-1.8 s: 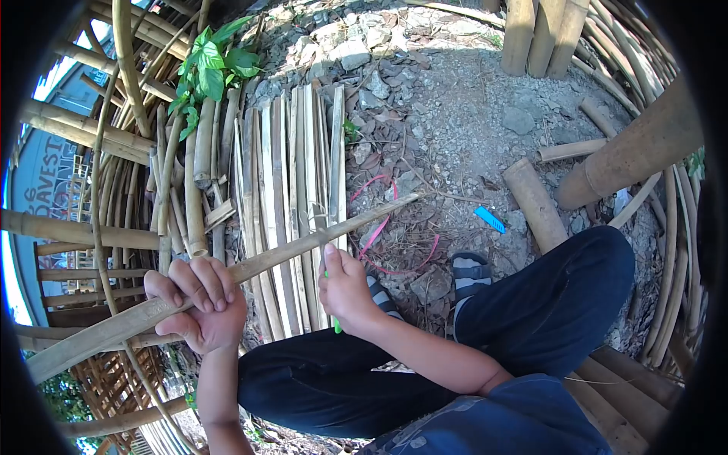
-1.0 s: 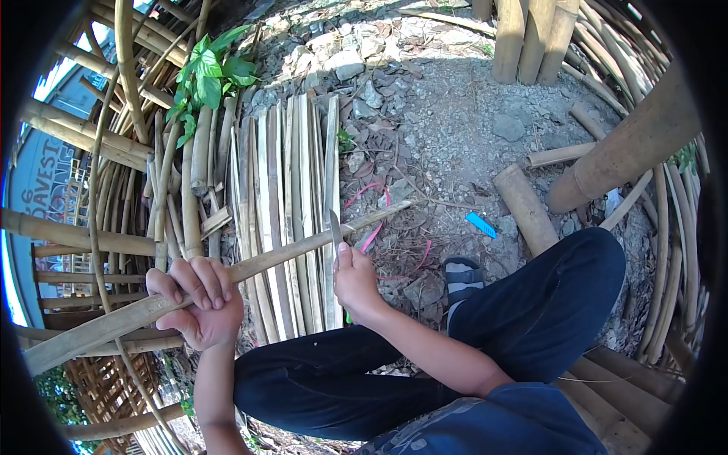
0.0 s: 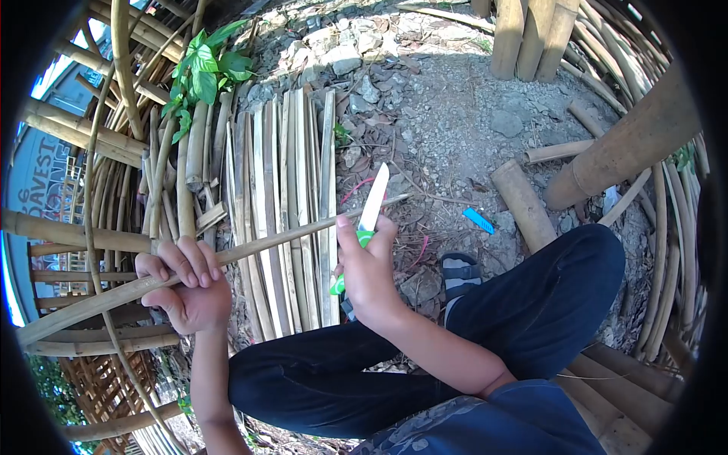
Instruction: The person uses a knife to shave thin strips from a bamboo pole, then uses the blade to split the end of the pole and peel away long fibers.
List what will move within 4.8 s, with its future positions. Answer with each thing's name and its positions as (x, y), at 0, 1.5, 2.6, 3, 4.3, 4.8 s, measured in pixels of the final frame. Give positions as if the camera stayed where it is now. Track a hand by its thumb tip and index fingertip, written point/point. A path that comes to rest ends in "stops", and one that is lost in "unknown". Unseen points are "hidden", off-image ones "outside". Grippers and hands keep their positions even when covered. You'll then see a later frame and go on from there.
long split bamboo strip: (233, 255) (263, 249) (266, 243) (262, 243) (248, 245) (263, 243)
green-handled knife: (364, 231) (407, 231) (377, 227) (398, 220) (329, 228) (397, 215)
left hand: (144, 302)/(166, 275) (122, 308)/(137, 287) (111, 272)/(138, 268) stops
right hand: (344, 218)/(356, 226) (409, 225)/(410, 235) (379, 222)/(375, 237) (401, 215)/(396, 226) (335, 223)/(334, 239) (400, 210)/(399, 220)

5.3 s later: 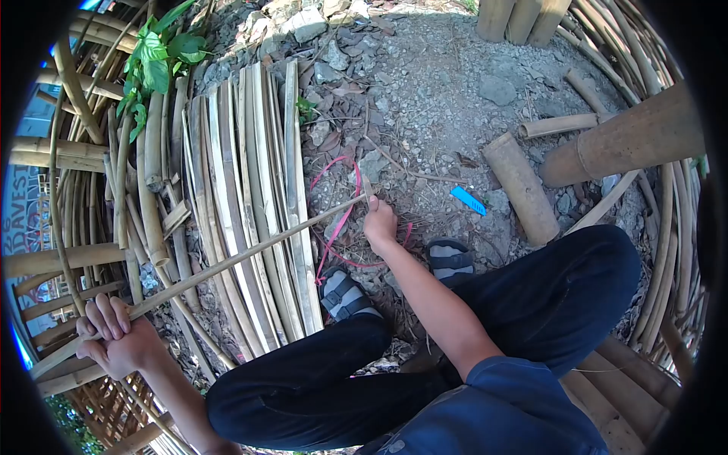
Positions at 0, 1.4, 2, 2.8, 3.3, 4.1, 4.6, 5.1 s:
green-handled knife: (372, 200) (362, 208) (305, 236) (377, 202) (374, 208) (372, 215) (379, 217) (370, 206)
left hand: (71, 346)/(93, 331) (72, 347)/(92, 330) (73, 344)/(94, 328) (74, 361)/(94, 341) (73, 363)/(93, 340) (68, 356)/(92, 336) (73, 355)/(94, 335) (70, 339)/(92, 326)
right hand: (375, 196)/(371, 207) (365, 204)/(359, 221) (311, 234)/(311, 246) (382, 200)/(383, 206) (378, 203)/(374, 212) (375, 211)/(366, 224) (380, 214)/(375, 228) (372, 202)/(368, 216)

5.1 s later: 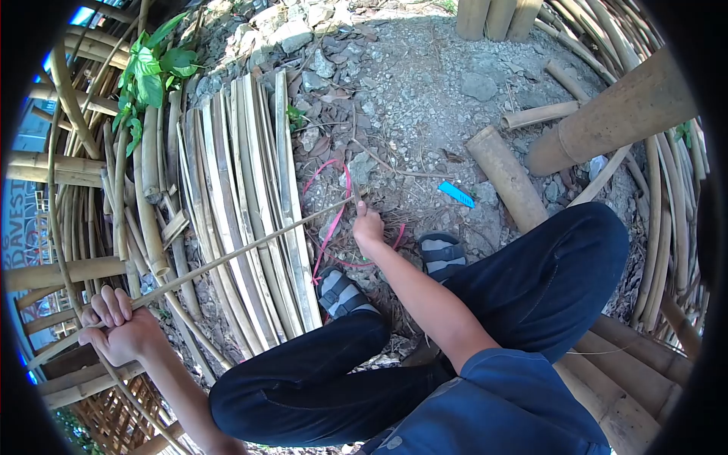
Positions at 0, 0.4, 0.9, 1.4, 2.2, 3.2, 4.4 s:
long split bamboo strip: (210, 265) (209, 267) (206, 270) (203, 272) (192, 280) (171, 302) (154, 329)
green-handled knife: (361, 205) (357, 203) (362, 204) (315, 233) (314, 231) (304, 240) (245, 286)
left hand: (75, 334)/(97, 321) (74, 334)/(98, 324) (75, 340)/(96, 323) (75, 339)/(96, 322) (77, 342)/(100, 331) (80, 366)/(100, 344) (89, 394)/(106, 363)
right hand: (362, 201)/(360, 215) (360, 196)/(356, 210) (365, 198)/(363, 211) (319, 225)/(320, 243) (316, 228)/(315, 241) (306, 236)/(306, 251) (247, 282)/(258, 302)

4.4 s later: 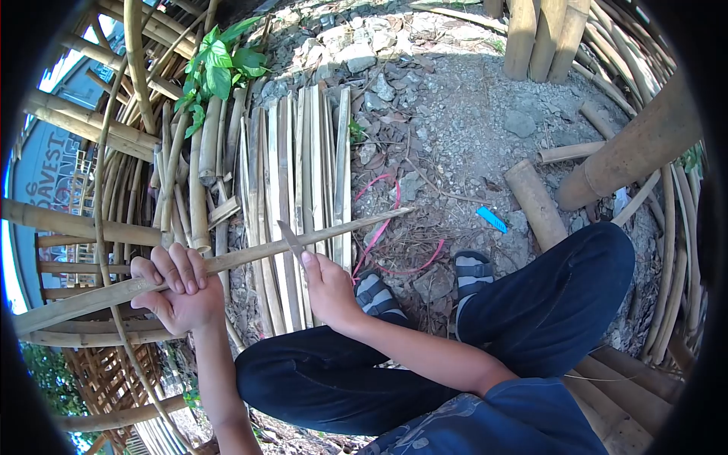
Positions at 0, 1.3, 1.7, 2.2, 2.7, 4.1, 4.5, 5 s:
long split bamboo strip: (225, 262) (241, 255) (256, 250) (255, 250) (253, 253) (256, 253) (244, 257) (239, 252)
green-handled knife: (304, 257) (399, 223) (394, 222) (387, 228) (344, 231) (369, 225) (352, 231) (346, 230)
left hand: (128, 305)/(159, 282) (127, 319)/(157, 279) (118, 313)/(168, 288) (118, 322)/(168, 287) (118, 317)/(170, 291) (113, 334)/(181, 303) (110, 332)/(180, 300) (107, 323)/(176, 291)
right hand: (308, 253)/(311, 275) (402, 222)/(396, 236) (397, 218)/(395, 236) (387, 224)/(380, 239) (346, 227)/(345, 252) (374, 219)/(367, 233) (356, 224)/(351, 245) (346, 228)/(340, 255)

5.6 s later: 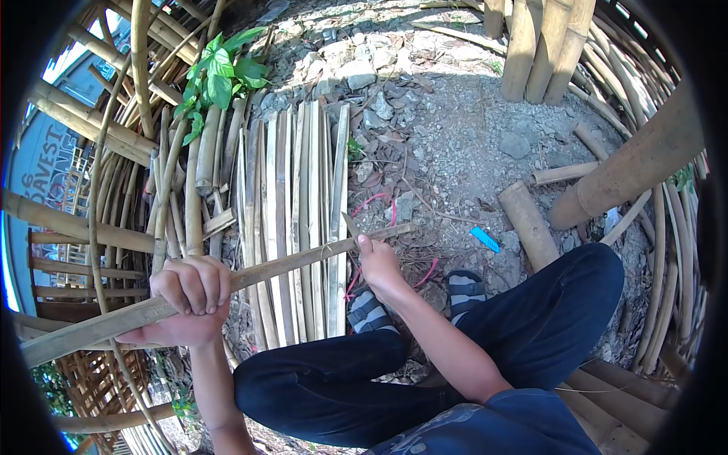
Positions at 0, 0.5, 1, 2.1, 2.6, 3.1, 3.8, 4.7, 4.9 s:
long split bamboo strip: (233, 281) (232, 285) (230, 284) (228, 269) (269, 254) (265, 269) (240, 285) (234, 309) (240, 306)
green-handled knife: (359, 241) (332, 256) (344, 249) (411, 220) (413, 238) (409, 244) (407, 230) (412, 220) (406, 221)
left hand: (113, 339)/(183, 315) (109, 345)/(181, 314) (114, 341)/(184, 312) (111, 313)/(172, 289) (114, 295)/(169, 272) (91, 302)/(133, 287) (76, 387)/(95, 366) (87, 414)/(104, 402) (89, 420)/(106, 407)
right hand: (364, 236)/(363, 256) (336, 247)/(330, 280) (349, 244)/(345, 262) (409, 222)/(408, 222) (417, 238)/(415, 246) (408, 243)/(411, 252) (393, 215)/(391, 227) (415, 218)/(419, 229) (411, 220)/(416, 231)

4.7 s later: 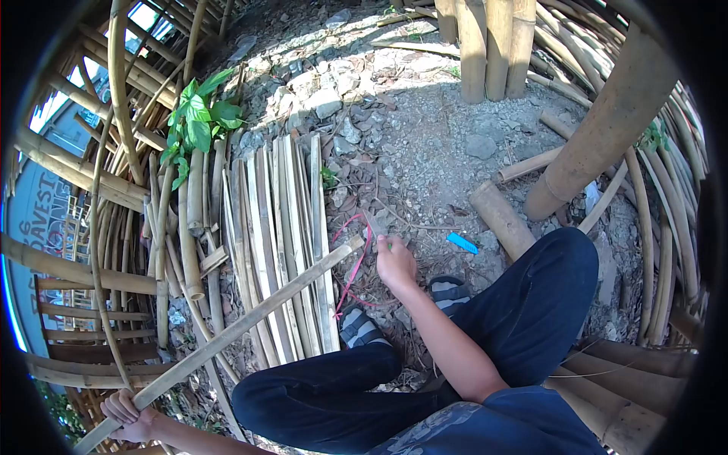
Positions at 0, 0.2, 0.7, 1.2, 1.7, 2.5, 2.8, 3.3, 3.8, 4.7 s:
long split bamboo strip: (230, 334) (234, 331) (232, 337) (231, 324) (203, 329) (192, 309) (211, 323) (220, 334) (219, 336) (213, 332)
green-handled knife: (379, 237) (373, 238) (367, 256) (373, 253) (384, 261) (342, 280) (327, 274) (332, 287) (334, 296) (332, 301)
left hand: (104, 433)/(119, 420) (105, 437)/(121, 425) (107, 434)/(120, 430) (114, 398)/(136, 390) (69, 359)/(91, 357) (85, 340)/(93, 317) (90, 355)/(107, 356) (101, 347)/(107, 362) (81, 365)/(110, 357) (85, 358)/(114, 345)
right hand: (380, 235)/(388, 244) (377, 237)/(384, 246) (363, 252)/(367, 261) (375, 253)/(377, 276) (385, 257)/(385, 267) (344, 280)/(346, 287) (329, 270)/(335, 281) (334, 283)/(340, 293) (336, 291)/(339, 304) (334, 297)/(336, 311)

